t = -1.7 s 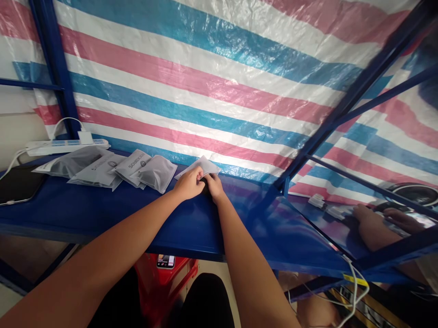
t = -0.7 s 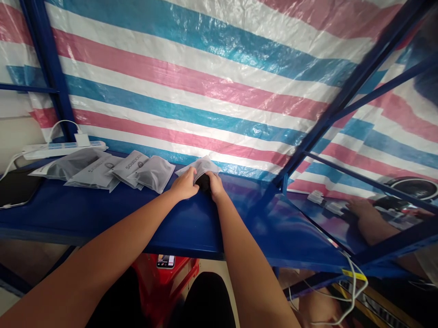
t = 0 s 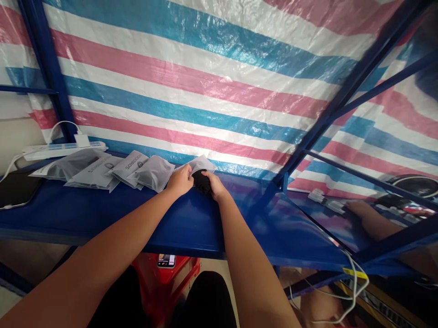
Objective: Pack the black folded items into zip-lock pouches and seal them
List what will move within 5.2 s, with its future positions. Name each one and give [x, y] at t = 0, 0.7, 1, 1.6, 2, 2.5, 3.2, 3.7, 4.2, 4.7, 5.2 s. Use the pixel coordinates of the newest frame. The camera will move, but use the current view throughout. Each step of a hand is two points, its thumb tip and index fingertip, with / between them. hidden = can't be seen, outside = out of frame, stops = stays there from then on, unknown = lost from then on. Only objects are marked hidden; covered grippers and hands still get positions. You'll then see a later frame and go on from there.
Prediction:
frosted zip-lock pouch: [199, 165] [197, 163] [196, 162] [197, 161] [200, 161] [203, 166] [207, 168] [212, 168] [208, 167] [211, 170] [212, 171]
black folded fabric item: [201, 182] [199, 181] [200, 182] [200, 183] [202, 181] [203, 182] [205, 180] [208, 179] [207, 176] [211, 173] [213, 175]
left hand: [189, 178]/[191, 174] [179, 168]/[180, 165] [176, 167]/[177, 163] [182, 164]/[180, 163] [186, 165]/[184, 166] [194, 177]/[196, 174] [198, 180]/[201, 177] [199, 182]/[197, 188] [200, 180]/[198, 185] [206, 187]/[204, 189] [201, 186]/[202, 188]
right hand: [203, 173]/[199, 174] [203, 177]/[199, 181] [205, 179]/[200, 183] [208, 180]/[201, 181] [206, 178]/[202, 180] [204, 174]/[201, 174] [203, 173]/[205, 170] [209, 172]/[211, 169] [204, 172]/[204, 171] [203, 174]/[205, 172] [205, 175]/[207, 174]

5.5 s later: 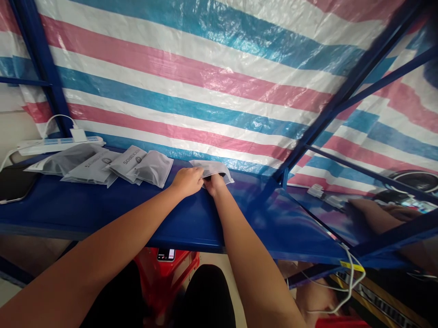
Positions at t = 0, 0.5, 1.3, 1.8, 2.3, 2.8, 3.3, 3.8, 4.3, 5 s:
left hand: [198, 179]/[200, 179] [199, 179]/[202, 180] [201, 182]/[202, 185] [200, 181]/[199, 184] [200, 181]/[199, 185] stops

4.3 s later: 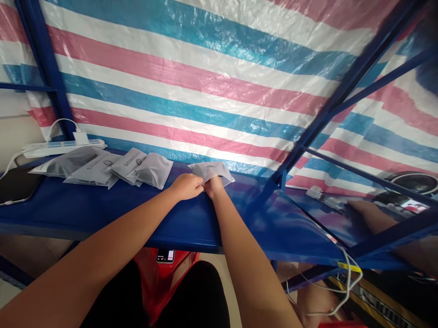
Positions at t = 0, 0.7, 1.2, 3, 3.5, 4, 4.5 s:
frosted zip-lock pouch: [211, 171] [210, 169] [197, 168] [189, 170] stops
black folded fabric item: hidden [215, 172] [203, 170] [189, 175] stops
left hand: [199, 185]/[197, 190] [199, 184]/[197, 189] [196, 182]/[196, 184] [222, 228]/[225, 230] [171, 248]/[175, 247] [154, 248]/[154, 244] [161, 251]/[158, 258]

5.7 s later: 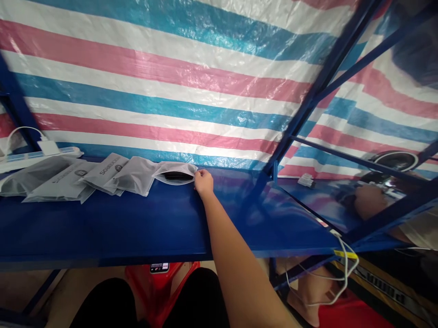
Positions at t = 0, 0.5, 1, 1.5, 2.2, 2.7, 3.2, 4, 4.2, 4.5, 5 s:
frosted zip-lock pouch: [175, 172] [175, 171] [174, 173] [170, 167] [171, 166] [186, 169] [185, 170] [192, 170] [190, 170] [193, 170] [196, 169]
black folded fabric item: [176, 176] [176, 175] [175, 175] [165, 171] [164, 171] hidden hidden hidden hidden hidden hidden
right hand: [197, 175]/[195, 175] [196, 175]/[195, 176] [196, 173]/[195, 175] [195, 173]/[191, 175] [195, 172]/[194, 173] [206, 172]/[206, 171] [198, 173]/[194, 172] [213, 172]/[209, 171] [203, 172]/[200, 173] [199, 173]/[196, 175] [204, 172]/[204, 172]

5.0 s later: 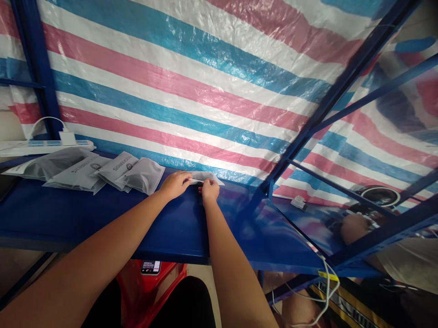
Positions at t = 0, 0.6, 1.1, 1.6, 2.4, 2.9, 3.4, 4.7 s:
right hand: [206, 182]/[205, 181] [207, 182]/[207, 180] [192, 178]/[192, 182] [193, 181]/[191, 182] [191, 183]/[190, 182] [190, 183]/[189, 183] [190, 183]/[189, 184] [201, 183]/[200, 182]

